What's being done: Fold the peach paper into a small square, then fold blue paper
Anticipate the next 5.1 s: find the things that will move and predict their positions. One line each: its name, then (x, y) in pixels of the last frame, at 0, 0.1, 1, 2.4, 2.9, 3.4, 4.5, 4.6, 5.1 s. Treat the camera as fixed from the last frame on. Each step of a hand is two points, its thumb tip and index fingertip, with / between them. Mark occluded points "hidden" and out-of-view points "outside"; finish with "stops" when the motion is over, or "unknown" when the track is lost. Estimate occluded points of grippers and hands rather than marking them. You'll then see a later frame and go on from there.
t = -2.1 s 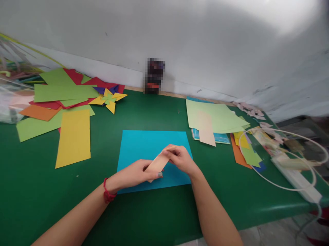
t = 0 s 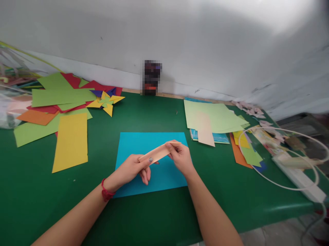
folded peach paper strip: (157, 154) (157, 154) (157, 157) (154, 164) (158, 156) (159, 153) (162, 147) (161, 148) (159, 146)
left hand: (153, 158)/(158, 163) (153, 157)/(157, 164) (152, 158)/(154, 173) (156, 163)/(156, 171) (155, 160)/(155, 169) (154, 157)/(153, 169) (147, 150)/(150, 161) (146, 149)/(152, 153) (149, 155)/(144, 136)
right hand: (167, 144)/(165, 149) (168, 143)/(166, 149) (167, 144)/(165, 149) (161, 152)/(157, 156) (168, 145)/(164, 148) (170, 143)/(167, 147) (180, 137)/(173, 147) (176, 139)/(173, 148) (172, 140)/(170, 143)

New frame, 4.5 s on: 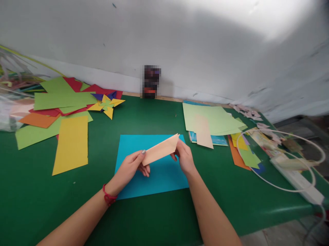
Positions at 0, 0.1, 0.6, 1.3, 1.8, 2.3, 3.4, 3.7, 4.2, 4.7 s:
folded peach paper strip: (161, 150) (161, 150) (158, 148) (137, 149) (140, 149) (135, 153) (163, 158) (162, 157) (160, 159) (158, 161)
left hand: (147, 152)/(149, 163) (146, 151)/(152, 155) (148, 158)/(143, 139) (144, 149)/(143, 144) (140, 148)/(148, 156) (144, 153)/(147, 163) (145, 151)/(148, 152) (143, 150)/(145, 158) (140, 151)/(141, 164) (139, 151)/(144, 149)
right hand: (179, 139)/(172, 149) (175, 141)/(172, 150) (171, 142)/(169, 145) (158, 149)/(156, 145) (157, 151)/(159, 161) (156, 153)/(157, 164) (155, 156)/(152, 151) (155, 158)/(151, 154) (153, 160)/(149, 152) (153, 155)/(150, 152)

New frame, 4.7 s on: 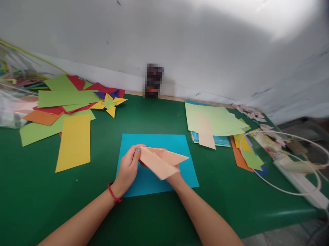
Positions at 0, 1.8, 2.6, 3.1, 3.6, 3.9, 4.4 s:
folded peach paper strip: (160, 161) (145, 149) (144, 152) (144, 155) (143, 157) stops
left hand: (142, 150)/(146, 149) (144, 158)/(147, 158) (147, 153)/(148, 152) (146, 154)/(148, 151) (146, 153)/(149, 150) (146, 154)/(149, 149) (145, 153)/(147, 148)
right hand: (155, 155)/(152, 152) (162, 151)/(161, 161) (156, 157)/(157, 145) (156, 163)/(151, 155) (153, 163)/(147, 157) (153, 163)/(148, 157) (153, 163)/(144, 157)

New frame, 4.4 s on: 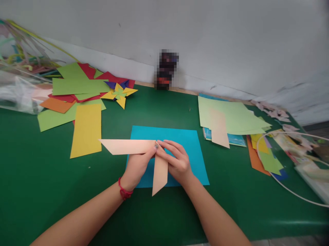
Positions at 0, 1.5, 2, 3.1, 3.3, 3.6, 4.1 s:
folded peach paper strip: (152, 149) (162, 148) (158, 148) (156, 148) (156, 148) (160, 153) (158, 152)
left hand: (156, 146)/(157, 141) (169, 158)/(168, 157) (166, 154)/(166, 152) (163, 151)/(165, 155) (164, 152)/(165, 155) (169, 159)/(167, 168) (171, 161)/(170, 172)
right hand: (164, 157)/(155, 150) (172, 146)/(174, 152) (169, 147)/(170, 155) (166, 151)/(169, 160) (166, 151)/(171, 161) (169, 149)/(174, 159) (167, 152)/(171, 161)

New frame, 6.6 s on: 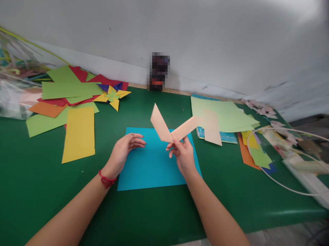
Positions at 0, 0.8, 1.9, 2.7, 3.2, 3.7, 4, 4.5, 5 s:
folded peach paper strip: (171, 134) (156, 150) (156, 152) (160, 161) (159, 156) (161, 159) (160, 167) (160, 168) (158, 169)
left hand: (138, 136)/(144, 137) (153, 149)/(156, 146) (151, 146)/(154, 151) (151, 145)/(155, 148) (151, 146)/(155, 148) (151, 145)/(155, 146) (150, 145)/(155, 145) (150, 145)/(155, 145) (149, 145)/(153, 147)
right hand: (175, 138)/(175, 136) (166, 147)/(162, 147) (162, 150)/(157, 145) (162, 157)/(156, 150) (164, 154)/(159, 148) (164, 155)/(157, 148) (163, 158)/(154, 152) stops

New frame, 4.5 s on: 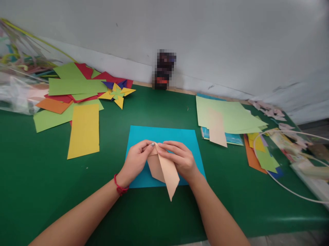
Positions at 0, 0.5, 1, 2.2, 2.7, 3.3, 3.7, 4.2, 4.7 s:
folded peach paper strip: (164, 167) (162, 169) (161, 170) (161, 172) (161, 172) (159, 176) (160, 180) (159, 178) (159, 176)
left hand: (154, 144)/(159, 144) (154, 144)/(158, 146) (155, 144)/(157, 147) (157, 148)/(158, 152) (158, 148)/(158, 152) (163, 158)/(163, 141) (165, 162)/(164, 142) (165, 159)/(166, 150) (163, 156)/(157, 164)
right hand: (166, 157)/(158, 152) (166, 156)/(157, 152) (164, 156)/(155, 151) (164, 153)/(166, 164) (164, 154)/(164, 162) (169, 150)/(173, 159) (163, 156)/(163, 159) (163, 153)/(164, 158) (163, 153)/(165, 157)

